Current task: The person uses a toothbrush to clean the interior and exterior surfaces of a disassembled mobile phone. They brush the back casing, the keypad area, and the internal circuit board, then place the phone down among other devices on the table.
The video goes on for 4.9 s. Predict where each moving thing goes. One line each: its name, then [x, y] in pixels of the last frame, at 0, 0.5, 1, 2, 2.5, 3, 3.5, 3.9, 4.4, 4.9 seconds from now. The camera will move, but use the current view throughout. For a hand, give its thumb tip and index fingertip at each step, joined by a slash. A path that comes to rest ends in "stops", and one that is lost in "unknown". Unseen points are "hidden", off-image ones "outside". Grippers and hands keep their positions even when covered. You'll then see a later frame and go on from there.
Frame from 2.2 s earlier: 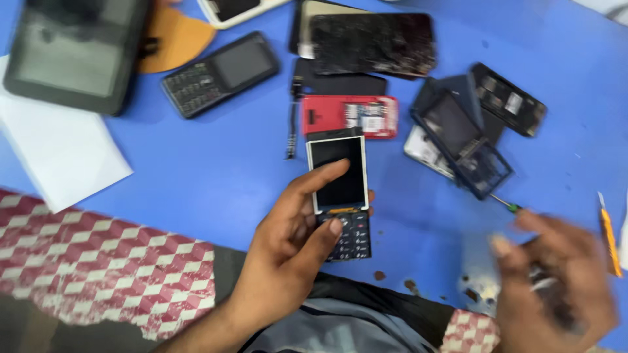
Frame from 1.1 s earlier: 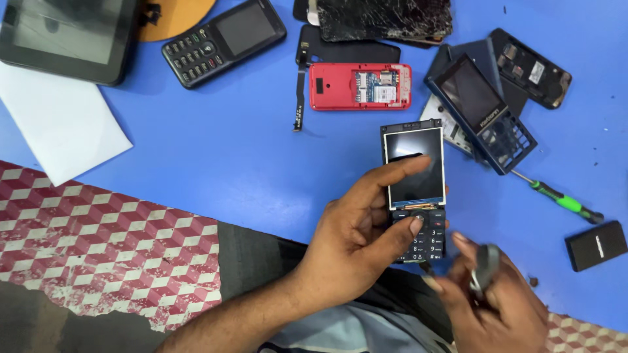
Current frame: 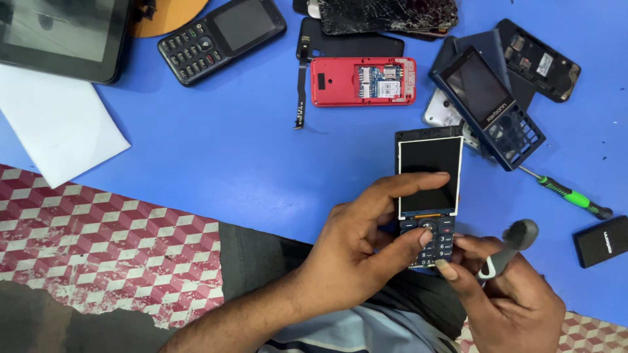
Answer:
opened phone with bare screen: [428, 198] [431, 204] [430, 230] [428, 266] [428, 270] [425, 261] [396, 213] [400, 219] [416, 238] [412, 240]
gray and white toothbrush: [498, 259] [524, 254] [476, 261] [474, 271] [458, 304] [462, 264] [465, 292] [434, 293] [442, 286] [421, 276]
black rubber keypad: [430, 242] [432, 254] [416, 275] [405, 301] [406, 309] [412, 305] [412, 259] [411, 256] [429, 265] [419, 265]
left hand: [426, 235]/[437, 175] [424, 243]/[437, 184] [407, 257]/[401, 152] [409, 294]/[446, 219] [411, 299]/[437, 218] [412, 293]/[425, 211] [399, 243]/[382, 175] [399, 232]/[397, 186] [408, 247]/[431, 223] [404, 244]/[432, 219]
right hand: [448, 263]/[462, 240] [508, 281]/[528, 231] [472, 277]/[486, 257] [474, 281]/[483, 279] [479, 295]/[483, 274] [474, 283]/[479, 269] [458, 288]/[466, 276] [439, 294]/[444, 281] [439, 288]/[443, 284] [410, 285]/[423, 278]

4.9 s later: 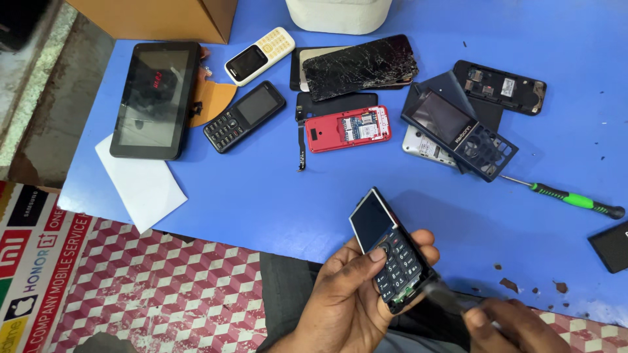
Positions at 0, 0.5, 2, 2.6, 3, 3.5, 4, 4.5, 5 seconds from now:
opened phone with bare screen: [390, 247] [387, 245] [368, 245] [365, 237] [352, 228] [344, 214] [355, 197] [345, 195] [354, 196]
gray and white toothbrush: [468, 313] [456, 315] [468, 315] [486, 299] [460, 289] [506, 270] [439, 239] [510, 207] [508, 293]
black rubber keypad: [398, 267] [397, 264] [390, 269] [388, 266] [374, 252] [365, 230] [375, 219] [408, 207] [447, 225]
left hand: [378, 249]/[407, 230] [377, 247]/[402, 231] [371, 257]/[363, 211] [376, 257]/[364, 210] [365, 250]/[353, 204] [358, 240]/[348, 196] [342, 211]/[368, 188] [333, 204]/[361, 184] [339, 208]/[364, 185]
right hand: [456, 323]/[472, 316] [471, 330]/[459, 311] [463, 316]/[475, 317] [479, 308]/[487, 299] [468, 312]/[483, 295] [473, 271]/[507, 233] [397, 253]/[413, 209] [451, 218]/[451, 221] [491, 262]/[492, 243]

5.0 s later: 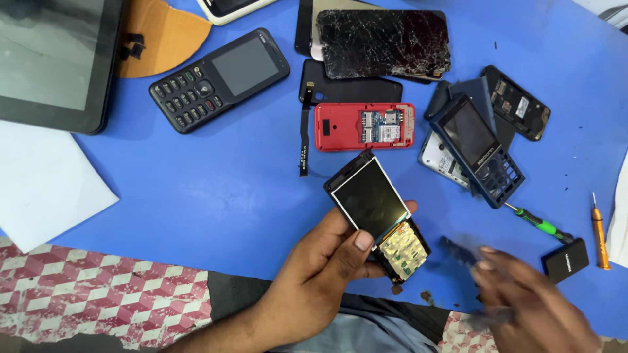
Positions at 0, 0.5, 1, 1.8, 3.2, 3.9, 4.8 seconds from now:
opened phone with bare screen: [379, 216] [380, 226] [372, 227] [379, 228] [366, 221] [374, 226] [366, 234]
gray and white toothbrush: [496, 317] [471, 294] [441, 273] [500, 307] [486, 294] [475, 308] [402, 294]
black rubber keypad: [461, 251] [448, 258] stops
left hand: [362, 232]/[389, 200] [372, 242]/[392, 200] [376, 260]/[383, 195] [379, 260]/[388, 193] [370, 255]/[376, 195] [379, 259]/[384, 205] [366, 252]/[375, 213]
right hand: [481, 282]/[486, 265] [463, 306]/[463, 274] [464, 298]/[450, 278] [503, 305]/[508, 296] [494, 293]/[502, 294] [417, 297]/[425, 299] [411, 322]/[413, 317]

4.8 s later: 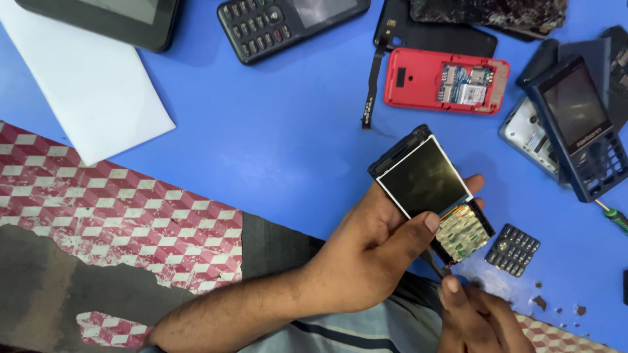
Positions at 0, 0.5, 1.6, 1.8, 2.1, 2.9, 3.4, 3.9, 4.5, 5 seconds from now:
opened phone with bare screen: [434, 197] [433, 183] [428, 179] [424, 181] [421, 177] [427, 181] [430, 174] [432, 176] [435, 174] [438, 178]
gray and white toothbrush: [442, 275] [462, 277] [457, 275] [456, 280] [485, 313] [458, 294] [448, 269] [439, 305] [457, 271] [499, 288]
left hand: [432, 216]/[448, 176] [438, 209]/[459, 178] [433, 202]/[443, 166] [425, 199]/[444, 168] [417, 191]/[441, 157] [418, 187]/[442, 152] [426, 192]/[446, 159] [427, 189]/[442, 144] [431, 190]/[448, 151] [436, 186]/[449, 145]
right hand: [447, 304]/[451, 300] [469, 298]/[469, 292] [473, 285]/[463, 278] [468, 306]/[463, 288] [494, 325]/[493, 306] [484, 313]/[478, 298] [464, 295]/[465, 273] [457, 306]/[467, 291] [476, 292]/[485, 271] [488, 305]/[508, 282]

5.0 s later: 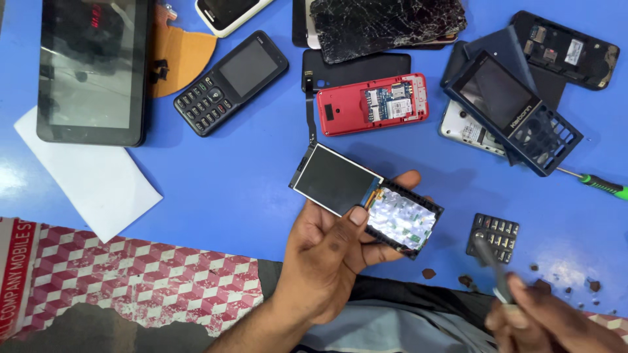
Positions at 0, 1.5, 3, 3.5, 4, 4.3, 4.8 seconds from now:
opened phone with bare screen: [364, 199] [379, 245] [408, 266] [421, 283] [348, 283] [209, 243] [144, 202]
gray and white toothbrush: [501, 284] [483, 271] [478, 292] [476, 296] [559, 256] [456, 251] [404, 154]
left hand: [360, 207]/[371, 169] [404, 292]/[419, 233] [428, 315]/[436, 250] [439, 333]/[445, 256] [386, 338]/[377, 265] [251, 274]/[225, 211] [141, 208]/[148, 164]
right hand: [498, 304]/[506, 277] [479, 283]/[486, 275] [479, 299]/[494, 282] [492, 294]/[502, 283] [535, 268]/[545, 247] [465, 276]/[468, 243] [404, 172]/[415, 142]

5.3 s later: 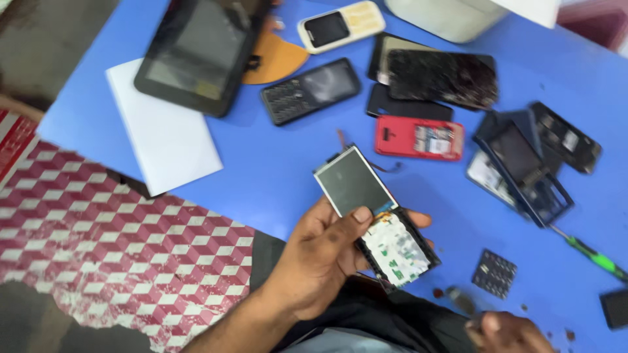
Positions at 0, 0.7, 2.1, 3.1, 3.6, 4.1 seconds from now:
opened phone with bare screen: [376, 216] [453, 248] stops
gray and white toothbrush: [474, 316] [449, 325] [460, 316] [440, 314] [507, 315] [451, 312]
left hand: [363, 205]/[385, 197] [451, 239]/[476, 246] [446, 231]/[473, 243] [447, 229]/[475, 247] [445, 238]/[467, 245] [443, 238]/[468, 241]
right hand: [476, 307]/[481, 302] [465, 328]/[467, 331] [463, 327]/[472, 319] [463, 315]/[469, 307] [493, 319]/[487, 316] [471, 321]/[459, 315]

